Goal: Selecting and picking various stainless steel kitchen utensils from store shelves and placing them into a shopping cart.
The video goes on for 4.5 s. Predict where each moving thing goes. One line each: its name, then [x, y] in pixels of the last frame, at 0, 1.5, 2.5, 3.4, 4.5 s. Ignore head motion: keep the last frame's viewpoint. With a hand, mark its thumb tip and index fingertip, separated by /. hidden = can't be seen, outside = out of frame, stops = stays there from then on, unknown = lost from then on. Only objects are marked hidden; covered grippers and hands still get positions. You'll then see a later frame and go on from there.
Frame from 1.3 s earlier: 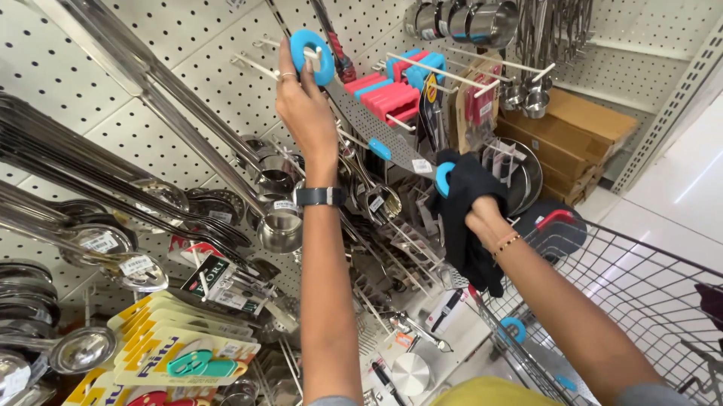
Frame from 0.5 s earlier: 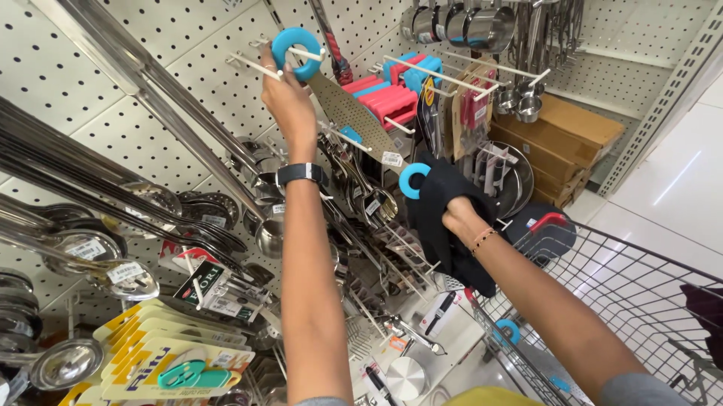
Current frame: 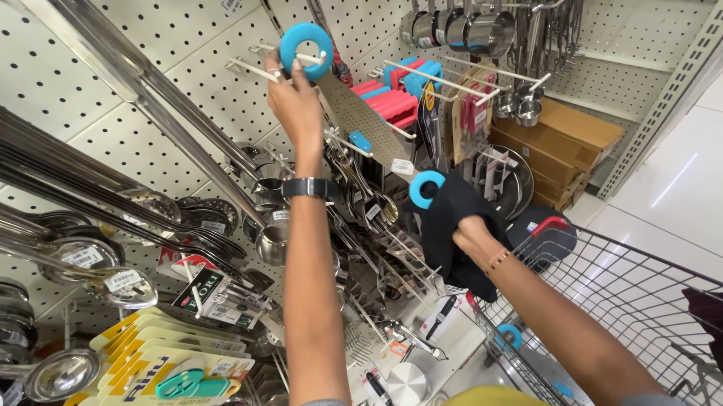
steel grater with blue ring handles: [364, 124] [357, 124] [353, 146] stops
steel grater with blue ring handles: [559, 378] [559, 378] [559, 378] [556, 375] [580, 308]
black cloth: [454, 231] [463, 219] [637, 312] outside [691, 264]
left hand: [294, 62]/[277, 47] [283, 63]/[258, 31] [550, 289]/[555, 275] [514, 332]/[512, 332] [470, 353]/[478, 330]
right hand: [452, 189]/[448, 186] [455, 183]/[447, 181] [602, 297]/[613, 280] outside [702, 264]/[722, 249]

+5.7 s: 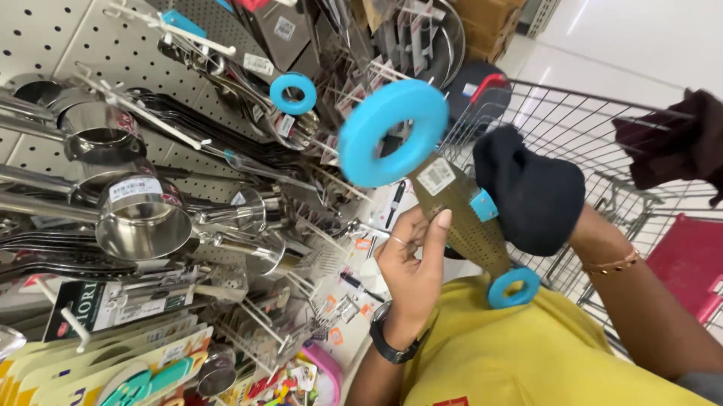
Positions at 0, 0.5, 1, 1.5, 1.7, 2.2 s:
steel grater with blue ring handles: [469, 226] [466, 246] [465, 264] [465, 261] [462, 264] [459, 262]
black cloth: [529, 192] [534, 255] [545, 266] [551, 261] [542, 268] [540, 262]
left hand: [442, 218]/[438, 203] [435, 236]/[417, 213] [366, 244]/[402, 169] [362, 246]/[413, 176] [362, 244]/[410, 177] [362, 239]/[408, 172]
right hand: [508, 197]/[498, 158] [505, 258]/[509, 257] [516, 250]/[515, 249] [530, 255]/[533, 250] [517, 269]/[513, 259] [509, 257]/[513, 252]

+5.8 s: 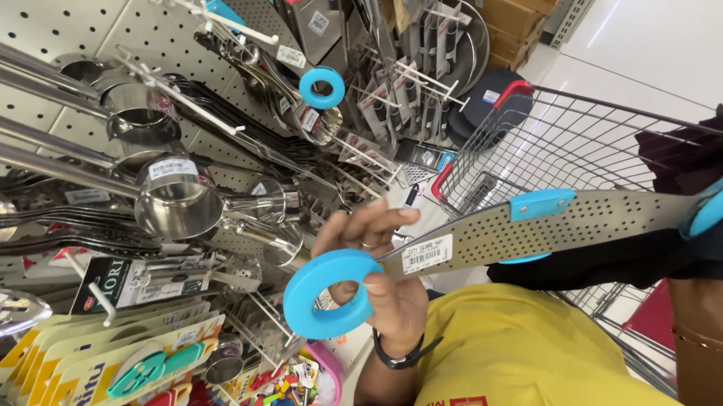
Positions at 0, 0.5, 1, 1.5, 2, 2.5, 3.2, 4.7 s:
steel grater with blue ring handles: [540, 228] [564, 210] [572, 200] [543, 184] [544, 163] [573, 128] [451, 199] [321, 94]
black cloth: hidden hidden [608, 248] [634, 216] [602, 198] [566, 174] [517, 276] hidden
left hand: [376, 280]/[333, 216] [383, 265]/[370, 239] [352, 281]/[394, 226] [353, 253]/[388, 215] [382, 231]/[409, 200] [409, 269]/[445, 195] [427, 149]/[449, 136] outside

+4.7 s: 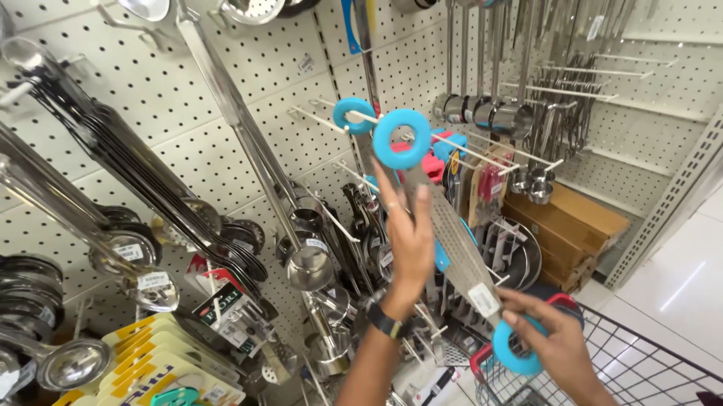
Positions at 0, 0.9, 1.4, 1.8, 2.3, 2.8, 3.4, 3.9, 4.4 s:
steel grater with blue ring handles: [452, 242] [406, 181] [384, 171] [402, 255] stops
wire shopping cart with red trim: [621, 367] [621, 367] [621, 367] [621, 367] [621, 367] [621, 367] [621, 367] [621, 367] outside
left hand: [419, 187]/[376, 158] [374, 147]/[344, 111] [381, 147]/[344, 114] [412, 189]/[395, 168] [496, 326]/[499, 322] [503, 397]/[506, 394] outside/[513, 399] outside outside
right hand: [508, 318]/[502, 292] [445, 230]/[443, 219] [420, 228]/[420, 221] [438, 271]/[426, 266] [467, 391]/[462, 372] outside outside outside outside

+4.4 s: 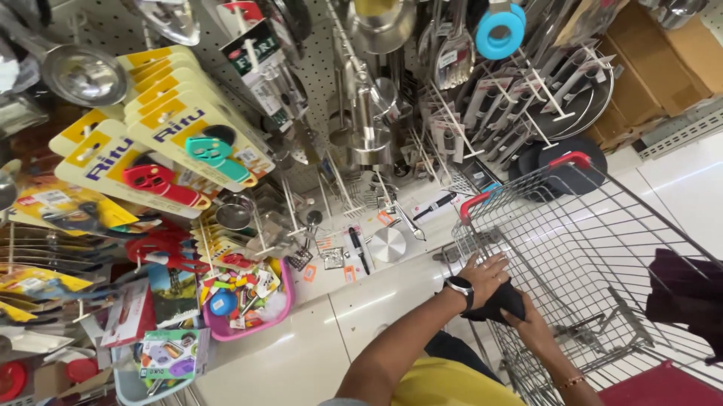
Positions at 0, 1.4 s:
black cloth: [497, 301] [420, 343]
wire shopping cart with red trim: [582, 288] [503, 317]
left hand: [488, 289]/[504, 278] [414, 327]/[432, 306]
right hand: [502, 310]/[512, 290] [428, 334]/[437, 311]

